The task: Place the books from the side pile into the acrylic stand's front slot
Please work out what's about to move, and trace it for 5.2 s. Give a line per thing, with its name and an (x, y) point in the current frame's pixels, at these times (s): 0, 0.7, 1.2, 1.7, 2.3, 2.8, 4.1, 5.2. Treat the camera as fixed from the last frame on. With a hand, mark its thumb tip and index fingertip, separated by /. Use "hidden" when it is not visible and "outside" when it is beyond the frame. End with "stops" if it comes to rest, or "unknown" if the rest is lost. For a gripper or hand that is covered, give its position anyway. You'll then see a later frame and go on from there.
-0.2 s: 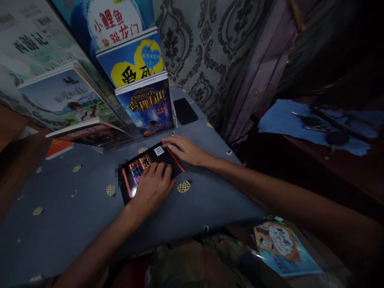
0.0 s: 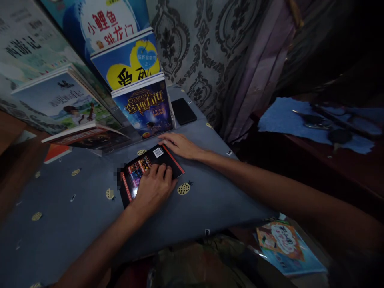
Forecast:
black book with red title band: (149, 174) (150, 172) (149, 174) (151, 179) (155, 165) (159, 162) stops
left hand: (174, 178)/(170, 168) (171, 174)/(171, 169) (154, 168)/(147, 154) (148, 165)/(135, 158) (140, 156)/(137, 153) (143, 156)/(142, 151) (177, 181)/(175, 173) (156, 195)/(164, 187)
right hand: (163, 141)/(155, 139) (166, 148)/(159, 146) (167, 151)/(164, 155) (161, 172)/(166, 177) (169, 148)/(168, 151) (171, 145)/(163, 142) (169, 142)/(169, 150) (159, 165)/(155, 166)

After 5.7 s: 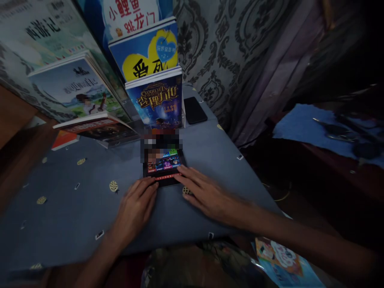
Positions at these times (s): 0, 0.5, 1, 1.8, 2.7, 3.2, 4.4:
black book with red title band: (163, 158) (152, 169) (148, 167) (147, 171) (145, 171) (148, 164) (105, 160)
left hand: (155, 192)/(162, 185) (155, 174)/(154, 169) (163, 175)/(161, 164) (140, 155)/(142, 150) (117, 178)/(127, 170) (127, 163)/(134, 148) (83, 156)/(87, 150)
right hand: (184, 194)/(172, 176) (175, 219)/(159, 201) (175, 160)/(168, 159) (171, 164)/(173, 153) (165, 162)/(150, 154) (170, 159)/(155, 154) (114, 153)/(113, 147)

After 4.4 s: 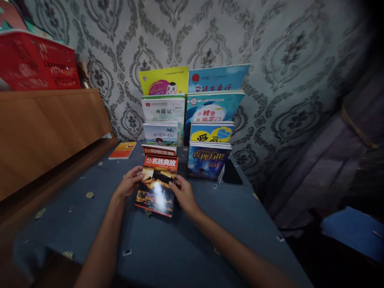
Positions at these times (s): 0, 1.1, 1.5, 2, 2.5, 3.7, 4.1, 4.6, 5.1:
black book with red title band: (157, 184) (161, 151) (162, 153) (162, 157) stops
left hand: (146, 175)/(145, 170) (148, 150)/(147, 146) (148, 151)/(147, 143) (148, 152)/(149, 148) stops
right hand: (168, 182)/(166, 177) (174, 154)/(171, 152) (176, 154)/(173, 152) (175, 158)/(176, 157) (179, 159)/(175, 156) (180, 159)/(175, 156) (179, 159)/(176, 150) (180, 159)/(175, 150) (179, 160)/(175, 153)

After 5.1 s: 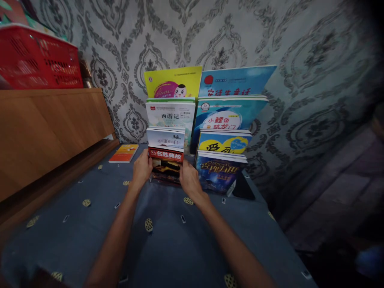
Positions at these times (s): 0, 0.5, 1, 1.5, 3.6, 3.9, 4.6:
orange and yellow book: (124, 153) (124, 153) (124, 153) (124, 153) hidden (121, 171) (128, 206)
right hand: (184, 169)/(180, 161) (183, 168)/(180, 163) (182, 168)/(182, 160) (186, 166)/(181, 164) (143, 207)/(142, 199) (144, 206)/(141, 199) (149, 202)/(145, 198)

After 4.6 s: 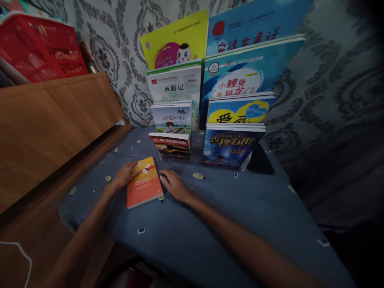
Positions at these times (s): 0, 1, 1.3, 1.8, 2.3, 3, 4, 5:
orange and yellow book: (143, 182) (197, 195) (197, 194) (202, 197) (201, 196) (200, 196) (216, 196) (217, 197)
left hand: (140, 169)/(138, 162) (173, 192)/(171, 185) (173, 190)/(174, 181) (178, 188)/(182, 180) (178, 188)/(182, 180) (177, 211)/(184, 197) (189, 179)/(202, 176) (195, 178)/(200, 175)
right hand: (160, 177)/(157, 174) (221, 197)/(214, 186) (219, 204)/(212, 192) (184, 197)/(181, 182) (205, 192)/(209, 177) (205, 192)/(210, 177) (226, 229)/(230, 212) (219, 179)/(216, 168)

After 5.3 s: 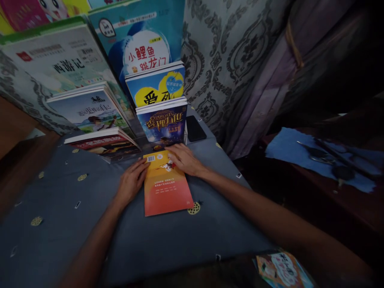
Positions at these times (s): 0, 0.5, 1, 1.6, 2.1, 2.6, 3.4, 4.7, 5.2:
orange and yellow book: (166, 182) (155, 191) (154, 192) (155, 193) (153, 193) (154, 193) (154, 193) (162, 208) (170, 236)
left hand: (146, 170)/(150, 164) (161, 172)/(154, 168) (175, 181)/(169, 173) (177, 182)/(169, 171) (145, 230)/(144, 201) (148, 233)/(150, 210) (131, 201)/(130, 189) (158, 270)/(146, 220) outside/(151, 247)
right hand: (168, 154)/(164, 149) (173, 147)/(170, 155) (175, 146)/(172, 155) (178, 145)/(173, 154) (165, 168)/(168, 172) (151, 208)/(152, 204) (149, 231)/(151, 216) (162, 184)/(155, 174) (162, 200)/(157, 191)

